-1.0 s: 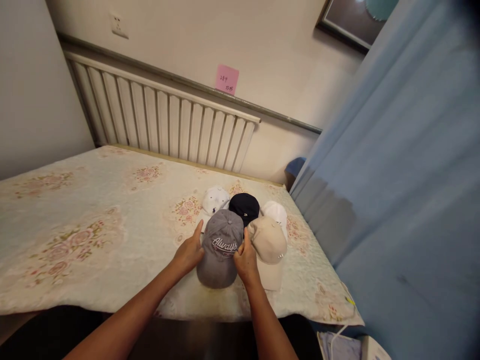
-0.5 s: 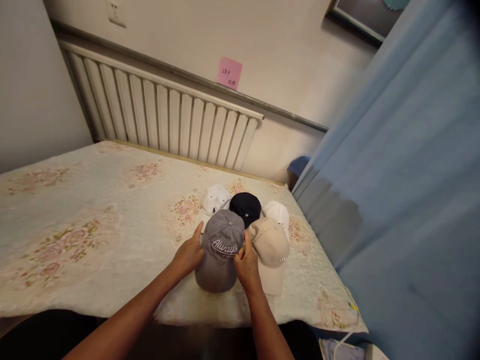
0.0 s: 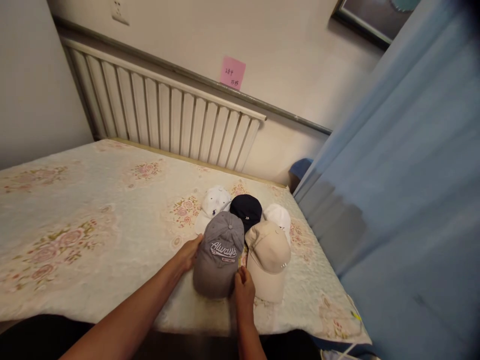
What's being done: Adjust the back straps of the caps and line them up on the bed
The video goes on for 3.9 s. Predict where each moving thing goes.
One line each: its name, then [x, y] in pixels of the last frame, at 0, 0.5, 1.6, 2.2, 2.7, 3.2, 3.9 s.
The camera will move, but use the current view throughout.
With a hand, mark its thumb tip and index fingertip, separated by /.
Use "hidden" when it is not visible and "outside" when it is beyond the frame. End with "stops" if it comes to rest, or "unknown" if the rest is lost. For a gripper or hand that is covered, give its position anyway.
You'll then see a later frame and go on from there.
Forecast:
gray baseball cap: [220, 254] [208, 269] [193, 302] [189, 297] stops
left hand: [211, 235]/[213, 244] [204, 254]/[207, 250] [193, 281]/[200, 279] [206, 298]/[211, 288] [209, 305]/[216, 293] [214, 286]/[209, 293] [209, 295]/[208, 297]
right hand: [238, 273]/[238, 265] [248, 261]/[237, 260] [221, 284]/[219, 270] [222, 286]/[215, 274] [214, 288]/[207, 288] [226, 281]/[221, 281] [214, 299]/[205, 298]

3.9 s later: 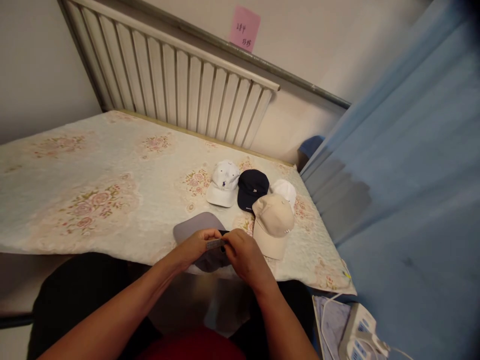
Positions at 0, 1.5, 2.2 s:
right hand: [228, 245]/[221, 244] [236, 243]/[231, 240] [228, 246]/[218, 243]

